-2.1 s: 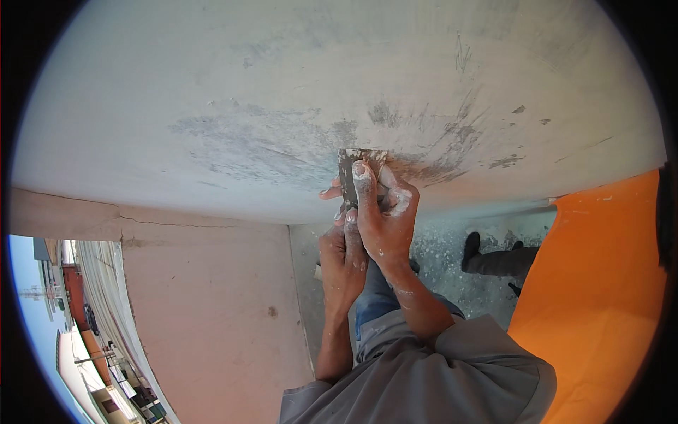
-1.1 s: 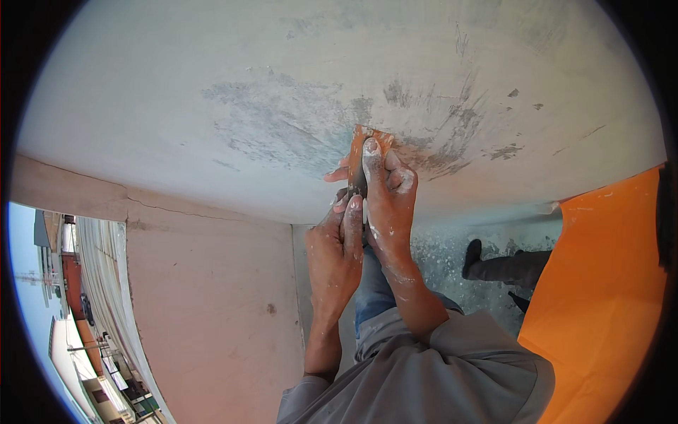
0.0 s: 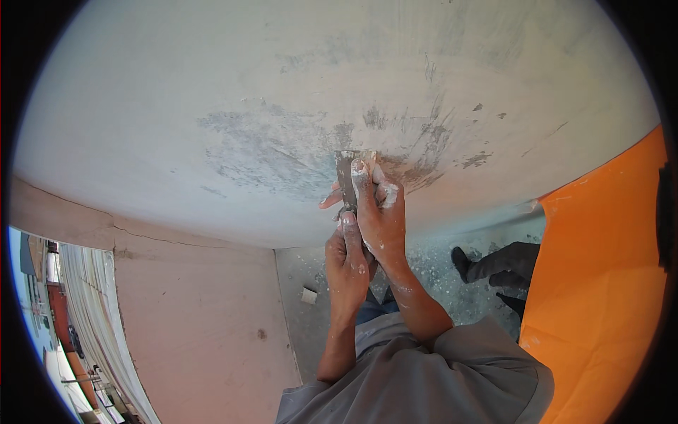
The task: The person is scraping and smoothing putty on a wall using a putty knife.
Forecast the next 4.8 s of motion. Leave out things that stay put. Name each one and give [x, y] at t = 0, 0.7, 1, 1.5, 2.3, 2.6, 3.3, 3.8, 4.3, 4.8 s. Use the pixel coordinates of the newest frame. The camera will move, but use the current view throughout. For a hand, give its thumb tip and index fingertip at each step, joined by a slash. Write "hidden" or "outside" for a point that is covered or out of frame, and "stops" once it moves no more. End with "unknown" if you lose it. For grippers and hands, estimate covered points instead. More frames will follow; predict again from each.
metal putty knife: [353, 191] [363, 203] [372, 202] [385, 187] [406, 205] [409, 197] [389, 205] [388, 197] [377, 209] [418, 207]
left hand: [343, 217]/[371, 226] [357, 230]/[377, 241] [366, 229]/[383, 246] [396, 229]/[395, 218] [399, 230]/[410, 248] [400, 223]/[410, 240] [382, 229]/[390, 245] [377, 224]/[382, 247] [370, 231]/[374, 246] [405, 233]/[411, 254]
right hand: [356, 165]/[338, 179] [367, 182]/[351, 193] [376, 182]/[362, 193] [385, 169]/[376, 168] [414, 186]/[401, 193] [420, 175]/[406, 183] [396, 188]/[384, 196] [404, 178]/[385, 190] [385, 190]/[371, 197] [433, 187]/[418, 195]

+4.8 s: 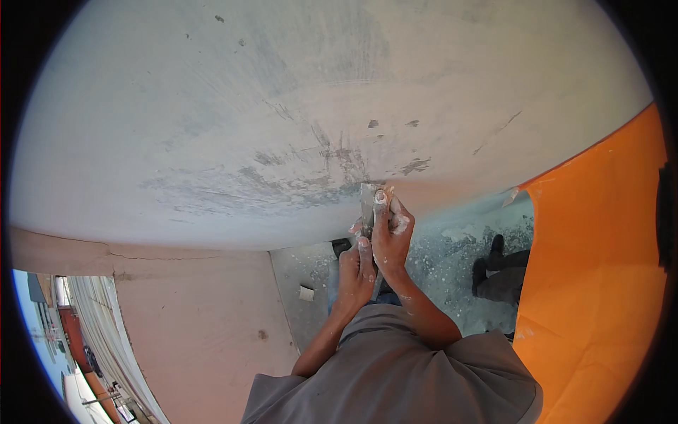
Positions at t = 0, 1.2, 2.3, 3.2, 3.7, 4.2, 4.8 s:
metal putty knife: [371, 214] [370, 214] [374, 209] [389, 190] [337, 225] [272, 264] [269, 234]
left hand: [362, 241]/[372, 259] [365, 239]/[364, 249] [370, 230]/[371, 245] [377, 215]/[400, 242] [334, 247]/[366, 267] [270, 281]/[294, 298] [276, 251]/[289, 237]
right hand: [380, 195]/[367, 204] [383, 194]/[365, 206] [384, 188]/[368, 202] [392, 176]/[375, 182] [328, 222]/[323, 225] [268, 257]/[265, 262] [249, 231]/[256, 236]

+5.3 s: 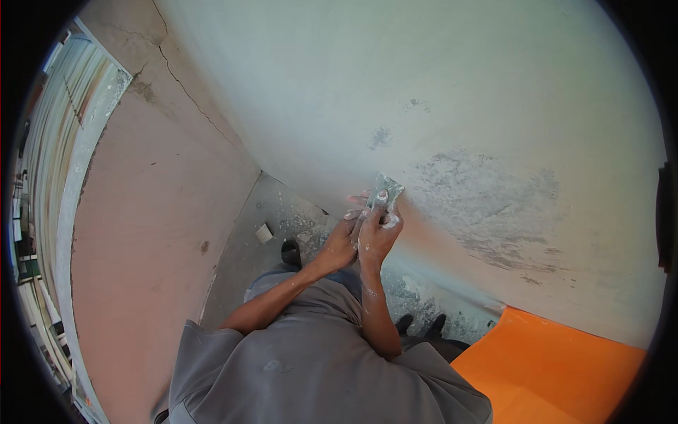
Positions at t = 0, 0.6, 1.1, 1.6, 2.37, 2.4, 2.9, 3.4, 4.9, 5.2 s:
metal putty knife: [377, 205] [368, 198] [374, 200] [377, 202] [362, 193] [362, 192] [360, 194] [368, 196] [372, 204] [375, 202]
left hand: [365, 219]/[372, 216] [353, 211]/[355, 211] [361, 215]/[366, 218] [362, 220]/[365, 223] [345, 212]/[335, 219] [344, 210]/[334, 217] [343, 210]/[331, 219] [354, 215]/[352, 220] [374, 226]/[378, 220] [364, 220]/[370, 224]
right hand: [380, 192]/[368, 191] [375, 187]/[358, 187] [379, 191]/[365, 193] [379, 190]/[365, 193] [374, 183]/[351, 187] [374, 183]/[351, 186] [373, 184]/[351, 190] [374, 187]/[356, 193] [379, 198]/[368, 201] [377, 196]/[364, 200]

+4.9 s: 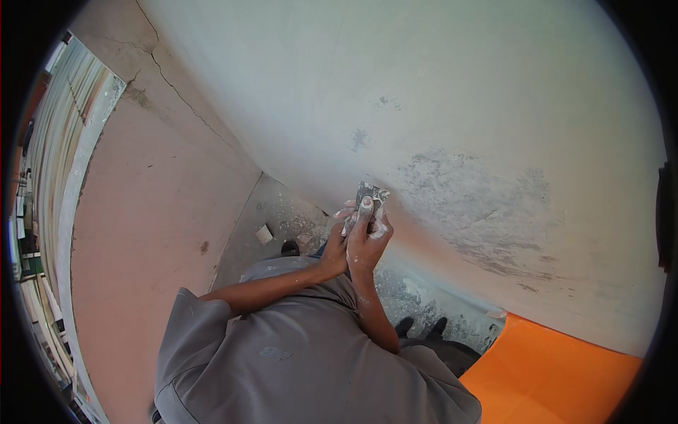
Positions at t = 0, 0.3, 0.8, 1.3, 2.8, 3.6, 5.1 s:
metal putty knife: [366, 208] [369, 205] [360, 199] [347, 193] [368, 208] [363, 197] [368, 200]
left hand: [367, 230]/[372, 223] [358, 224]/[365, 227] [342, 220]/[338, 221] [325, 209]/[315, 212] [366, 238]/[364, 223] [350, 217]/[352, 215] [369, 234]/[364, 217]
right hand: [372, 202]/[361, 204] [371, 199]/[358, 203] [369, 191]/[346, 195] [360, 189]/[339, 190] [366, 202]/[356, 204] [363, 187]/[350, 191] [365, 195]/[355, 195]

